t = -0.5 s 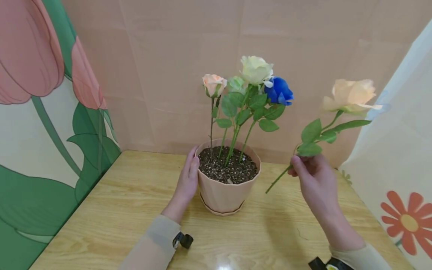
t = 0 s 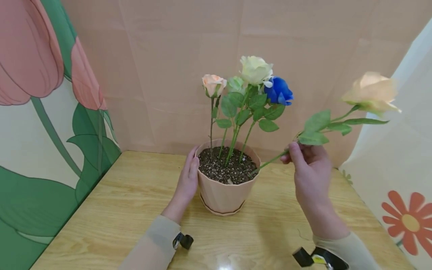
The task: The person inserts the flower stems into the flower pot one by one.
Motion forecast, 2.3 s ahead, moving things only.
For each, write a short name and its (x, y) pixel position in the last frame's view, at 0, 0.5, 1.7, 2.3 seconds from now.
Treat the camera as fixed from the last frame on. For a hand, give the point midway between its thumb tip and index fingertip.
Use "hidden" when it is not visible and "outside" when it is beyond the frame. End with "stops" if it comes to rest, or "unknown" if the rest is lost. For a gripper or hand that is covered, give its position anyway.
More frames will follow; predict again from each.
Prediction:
peach rose with leafy green stem: (335, 121) (309, 115) (251, 114) (247, 116)
right hand: (299, 142) (274, 142) (245, 145) (245, 148)

